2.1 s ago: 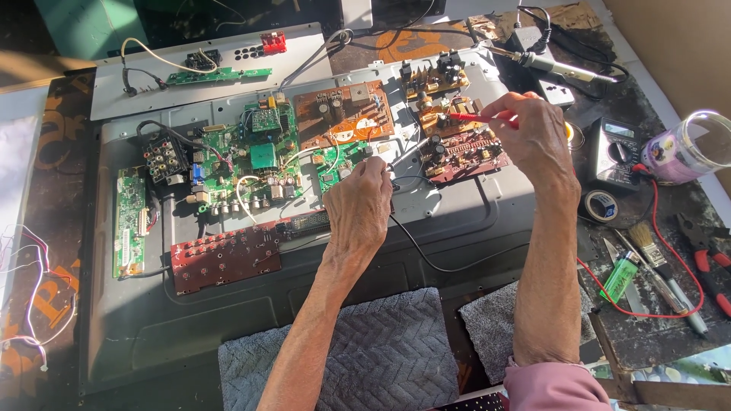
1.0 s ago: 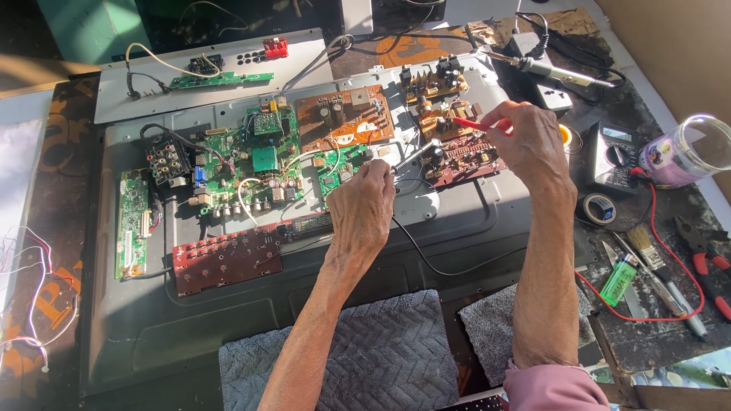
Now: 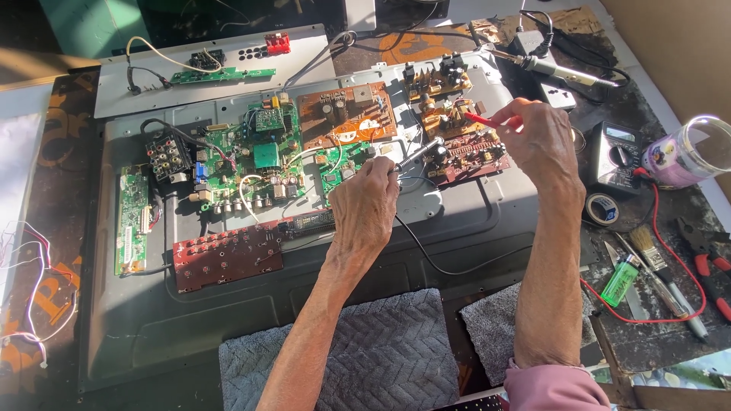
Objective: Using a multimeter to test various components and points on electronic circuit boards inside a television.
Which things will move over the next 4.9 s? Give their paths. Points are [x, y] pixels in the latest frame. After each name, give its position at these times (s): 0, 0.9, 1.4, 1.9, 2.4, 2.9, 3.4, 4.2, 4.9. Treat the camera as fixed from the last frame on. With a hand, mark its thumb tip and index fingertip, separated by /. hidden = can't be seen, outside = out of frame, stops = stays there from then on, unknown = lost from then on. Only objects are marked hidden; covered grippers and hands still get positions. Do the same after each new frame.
red multimeter probe: [488, 122] [491, 126] [484, 131] [484, 129] [490, 127] [470, 133] [469, 136] [469, 138] [475, 122]
right hand: [503, 131]/[495, 119] [507, 136]/[498, 123] [498, 140]/[485, 127] [496, 139]/[485, 127] [504, 136]/[493, 127] [488, 139]/[476, 138] [486, 141]/[473, 142] [483, 143]/[470, 145] [492, 129]/[482, 126]

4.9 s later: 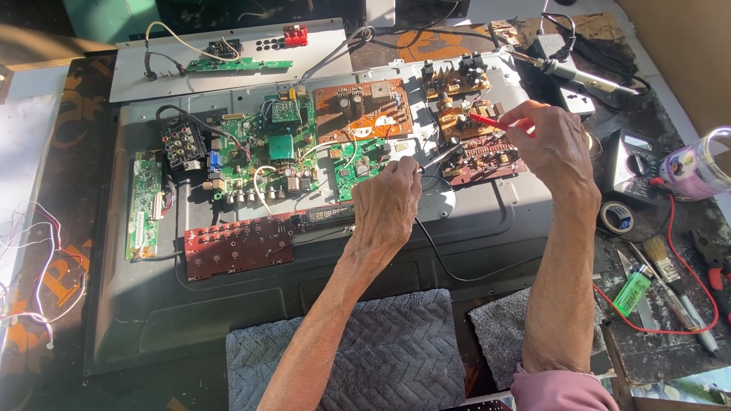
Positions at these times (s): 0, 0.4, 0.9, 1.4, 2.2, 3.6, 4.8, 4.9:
red multimeter probe: [495, 123] [495, 124] [494, 125] [492, 125] [497, 117] [489, 85] [488, 90] [487, 91]
black multimeter probe: [434, 161] [434, 163] [433, 166] [437, 168] [422, 146] [427, 141] [423, 141] [421, 140]
left hand: [419, 176]/[411, 177] [415, 177]/[416, 174] [413, 179]/[415, 177] [418, 179]/[420, 176] [400, 162]/[400, 159] [402, 158]/[405, 153] [401, 158]/[399, 154] [398, 159]/[397, 154]
right hand: [512, 131]/[501, 127] [512, 135]/[503, 122] [510, 136]/[501, 123] [506, 137]/[497, 123] [510, 128]/[501, 116] [504, 93]/[502, 90] [500, 100]/[500, 95] [499, 101]/[499, 97]

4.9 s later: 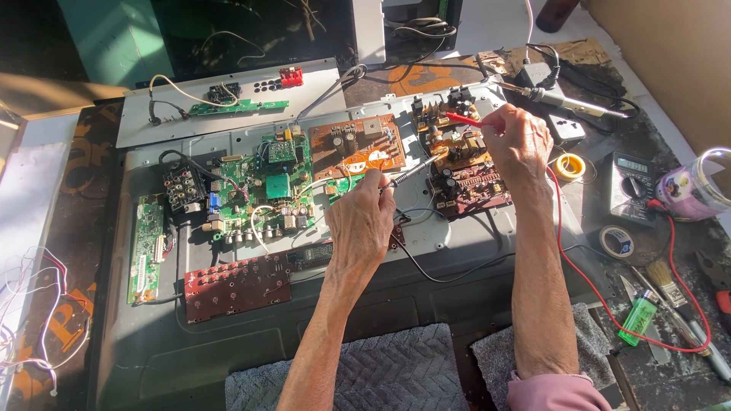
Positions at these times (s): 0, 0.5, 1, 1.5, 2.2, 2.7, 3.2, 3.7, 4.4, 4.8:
red multimeter probe: [472, 121] [469, 122] [460, 123] [454, 122] [458, 124] [468, 125] stops
black multimeter probe: [408, 174] [396, 169] stops
right hand: [484, 130]/[484, 126] [486, 128]/[484, 124] [474, 127]/[475, 123] [465, 132]/[466, 125] [472, 130]/[473, 126] [484, 132]/[484, 128] stops

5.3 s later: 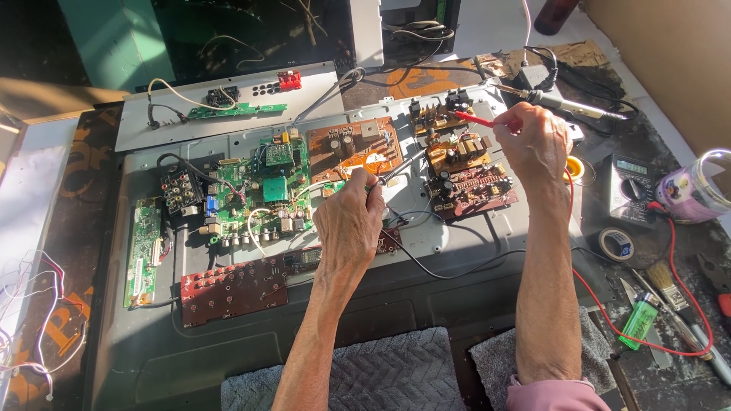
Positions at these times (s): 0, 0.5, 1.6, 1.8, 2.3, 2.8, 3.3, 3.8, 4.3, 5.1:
red multimeter probe: [482, 121] [498, 120] [483, 114] [473, 125] [461, 129] [459, 128] [457, 129] [465, 124] [473, 122] [463, 122]
right hand: [496, 131]/[494, 125] [511, 128]/[506, 121] [500, 123]/[493, 117] [489, 129]/[485, 125] [479, 131]/[475, 128] [477, 130]/[474, 126] [475, 131]/[472, 127] [480, 128]/[477, 125] [490, 128]/[484, 124] [483, 126]/[478, 123]

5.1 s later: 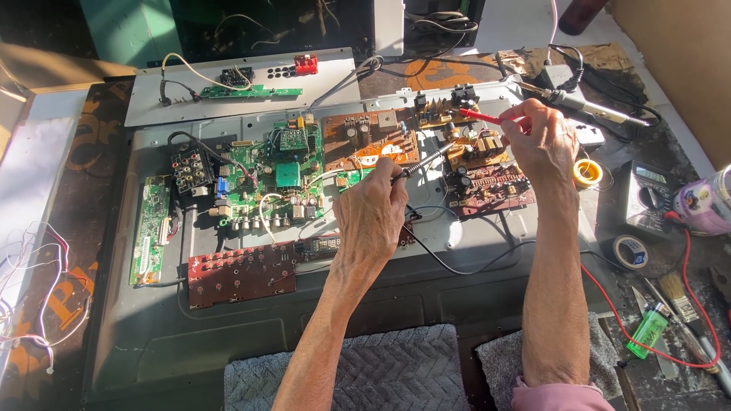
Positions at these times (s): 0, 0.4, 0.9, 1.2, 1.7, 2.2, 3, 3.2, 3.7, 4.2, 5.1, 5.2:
red multimeter probe: [488, 118] [489, 116] [485, 117] [483, 117] [479, 118] [476, 118] [466, 121] [465, 120] [467, 119] [467, 119] [447, 135] [442, 138]
black multimeter probe: [419, 164] [420, 163] [420, 164] [422, 164] [424, 166] [428, 169] [428, 172] [429, 172] [429, 172] [428, 171] [367, 155] [370, 159]
left hand: [399, 185]/[400, 180] [398, 184]/[400, 180] [400, 184]/[399, 180] [401, 184]/[402, 179] [403, 183]/[404, 179] [407, 185]/[408, 182] [411, 185]/[413, 180] [412, 185]/[414, 180] [413, 184]/[415, 179] [411, 183]/[414, 178] [352, 175]/[347, 168] [353, 177]/[348, 168]
right hand: [508, 123]/[503, 120] [509, 120]/[501, 118] [505, 124]/[499, 119] [502, 123]/[497, 119] [499, 122]/[495, 118] [495, 122]/[492, 118] [483, 124]/[478, 121] [483, 124]/[478, 121] [484, 124]/[481, 119] [486, 122]/[482, 119] [466, 140]/[461, 135] [460, 144]/[453, 140]

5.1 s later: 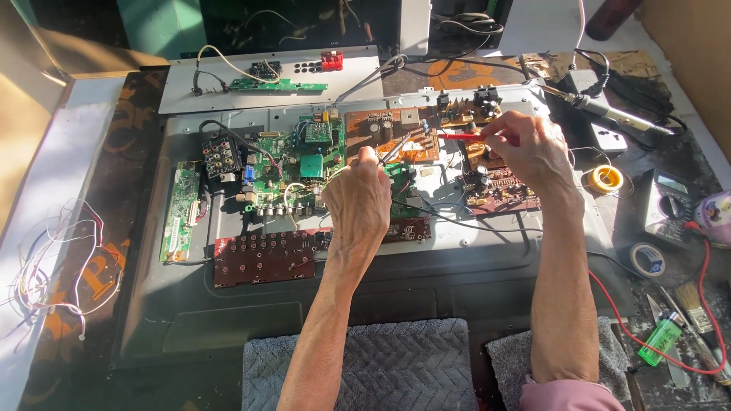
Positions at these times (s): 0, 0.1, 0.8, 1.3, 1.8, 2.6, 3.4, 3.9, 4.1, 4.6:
red multimeter probe: [469, 137] [464, 139] [457, 143] [457, 144] [456, 150] [455, 134] [485, 118] [494, 121] [493, 123] [495, 117]
left hand: [375, 171]/[371, 164] [375, 173]/[371, 164] [378, 177]/[378, 170] [384, 181]/[381, 172] [386, 180]/[382, 169] [381, 176]/[376, 169] [382, 177]/[380, 172] [386, 175]/[383, 172] stops
right hand: [489, 142]/[483, 137] [482, 146]/[475, 142] [471, 152]/[470, 147] [471, 151]/[469, 147] [470, 163]/[468, 155] [465, 150]/[468, 146] [498, 133]/[502, 129] [505, 133]/[510, 129] [507, 134]/[511, 130] [507, 127]/[511, 122]

